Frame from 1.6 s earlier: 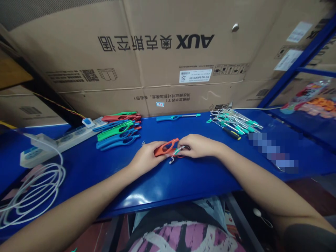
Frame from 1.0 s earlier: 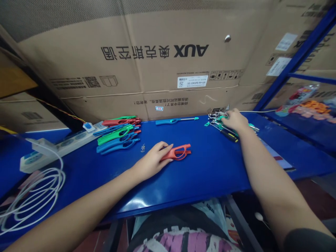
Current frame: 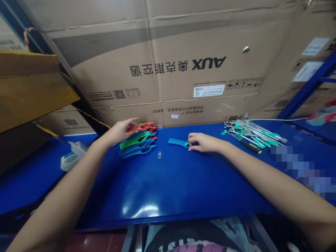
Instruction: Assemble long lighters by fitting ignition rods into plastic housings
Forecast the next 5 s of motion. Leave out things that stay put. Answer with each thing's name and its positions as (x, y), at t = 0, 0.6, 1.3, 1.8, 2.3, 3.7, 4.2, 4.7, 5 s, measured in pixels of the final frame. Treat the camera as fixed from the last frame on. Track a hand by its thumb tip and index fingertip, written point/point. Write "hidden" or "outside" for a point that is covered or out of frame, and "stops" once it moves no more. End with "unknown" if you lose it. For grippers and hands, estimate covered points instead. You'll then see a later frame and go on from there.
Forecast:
red lighter housing: (139, 128) (132, 131) stops
blue lighter housing half: (180, 143) (190, 166) (186, 163) (181, 148) (177, 153) (181, 158) (178, 152) (188, 159) (187, 160)
blue lighter housing half: (180, 144) (190, 168) (186, 165) stops
metal ignition rod with wires: (195, 145) (207, 164) (203, 163) (201, 154) (198, 150) (201, 159) (224, 126) (240, 121) hidden
left hand: (141, 131)/(139, 121) (183, 163)/(185, 153) (188, 170)/(190, 160) (182, 156)/(180, 149) (184, 162)/(180, 156) (182, 167)/(184, 157) (179, 162)/(180, 145) (183, 166)/(187, 155) (182, 166)/(185, 157)
right hand: (189, 150)/(192, 149) (203, 172)/(197, 161) (195, 171)/(193, 161) (193, 153)/(195, 154) (193, 150)/(195, 152) (195, 167)/(198, 165) (213, 129)/(217, 129) (235, 122)/(239, 117) (254, 134)/(257, 127)

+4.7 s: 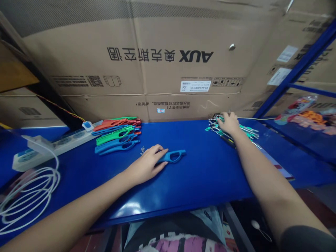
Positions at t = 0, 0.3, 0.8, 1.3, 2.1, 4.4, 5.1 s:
blue lighter housing half: (171, 155) (170, 157) (171, 158) (171, 157) (168, 158) (87, 135) (176, 168)
blue lighter housing half: (171, 158) (170, 159) (172, 160) (172, 159) (168, 160) (87, 139) (176, 171)
left hand: (166, 162)/(171, 151) (165, 163)/(169, 153) (165, 162)/(170, 155) (166, 162)/(170, 155) (164, 165)/(168, 156) (88, 143)/(82, 135) (175, 178)/(182, 163)
right hand: (218, 119)/(222, 115) (233, 131)/(236, 125) (233, 126)/(230, 122) (225, 126)/(230, 123) (172, 167)/(171, 156) (183, 141)/(177, 136) (183, 174)/(186, 166)

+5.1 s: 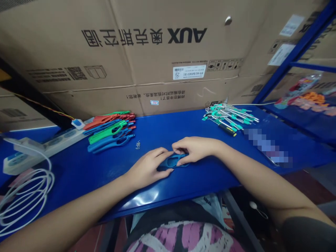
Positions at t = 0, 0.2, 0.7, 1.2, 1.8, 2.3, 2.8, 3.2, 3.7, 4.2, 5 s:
blue lighter housing half: (172, 160) (171, 153) (167, 151) (168, 148) (171, 160) (172, 153) (173, 152) (170, 151) (167, 152) (161, 155) (162, 153)
blue lighter housing half: (172, 163) (176, 157) (168, 156) (172, 153) (170, 146) (169, 143) (169, 142) (167, 142) (164, 141) stops
metal ignition rod with wires: hidden hidden hidden hidden hidden hidden (230, 110) (227, 103) (186, 125) (172, 152) (170, 153)
left hand: (172, 170)/(177, 154) (169, 164)/(170, 147) (161, 148)/(163, 144) (162, 157)/(165, 143) (160, 152)/(164, 148) (163, 160)/(167, 151) (163, 158)/(167, 151) (160, 158)/(163, 151) (158, 150)/(158, 132) (163, 157)/(166, 154) (161, 159)/(165, 155)
right hand: (179, 165)/(182, 157) (184, 155)/(189, 151) (174, 156)/(175, 147) (179, 143)/(177, 144) (186, 160)/(188, 159) (180, 149)/(178, 147) (226, 114)/(226, 112) (227, 107)/(227, 104) (188, 128)/(188, 126) (172, 156)/(172, 153) (173, 156)/(172, 153)

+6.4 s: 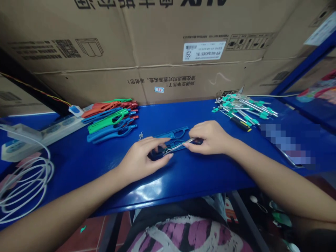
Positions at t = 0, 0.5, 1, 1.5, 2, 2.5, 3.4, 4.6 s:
metal ignition rod with wires: (190, 141) (193, 138) (194, 133) (193, 134) (194, 140) (196, 139) (196, 142) (194, 145)
left hand: (171, 156)/(172, 140) (166, 148)/(171, 146) (169, 152)/(171, 141) (166, 155)/(171, 143) (165, 156)/(172, 146) (165, 155)/(172, 146) (164, 156)/(170, 149) (164, 156)/(170, 151)
right hand: (184, 144)/(199, 144) (187, 141)/(199, 139) (189, 136)/(200, 135) (188, 138)/(199, 137) (189, 145)/(202, 142) (190, 142)/(204, 140) (190, 147)/(206, 145) (194, 147)/(198, 147)

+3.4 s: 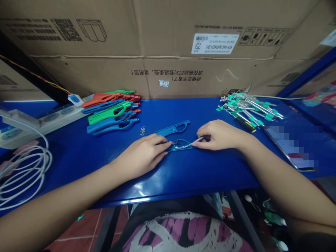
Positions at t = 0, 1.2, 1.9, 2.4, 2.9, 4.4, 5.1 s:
metal ignition rod with wires: (200, 139) (197, 143) (197, 143) (194, 144) stops
left hand: (167, 152)/(173, 146) (166, 152)/(172, 147) (168, 152)/(175, 146) (164, 153)/(175, 145) (164, 153)/(173, 146) (163, 157)/(177, 152) (163, 158)/(178, 153)
right hand: (193, 144)/(209, 143) (197, 144)/(201, 145) (191, 144)/(203, 143) (189, 150)/(188, 146) (188, 152)/(188, 152) (188, 148)/(188, 151) (187, 150)/(188, 146)

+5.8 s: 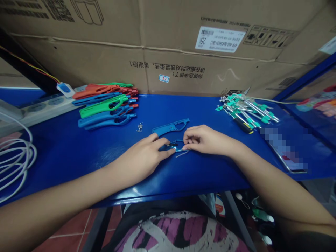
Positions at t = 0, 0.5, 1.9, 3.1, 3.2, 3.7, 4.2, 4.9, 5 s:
metal ignition rod with wires: (194, 146) (204, 144) stops
small green plastic trigger: (218, 109) (218, 109) (218, 109) (218, 109) (218, 109) (219, 108) (207, 120) (203, 122) (203, 123)
right hand: (183, 149)/(188, 147) (214, 112)/(210, 108) (227, 106)/(229, 105) (227, 108)/(226, 104) (227, 108)/(224, 103) (225, 106)/(226, 103) (199, 124)/(202, 124) (204, 119)/(205, 123) (204, 120)/(207, 121)

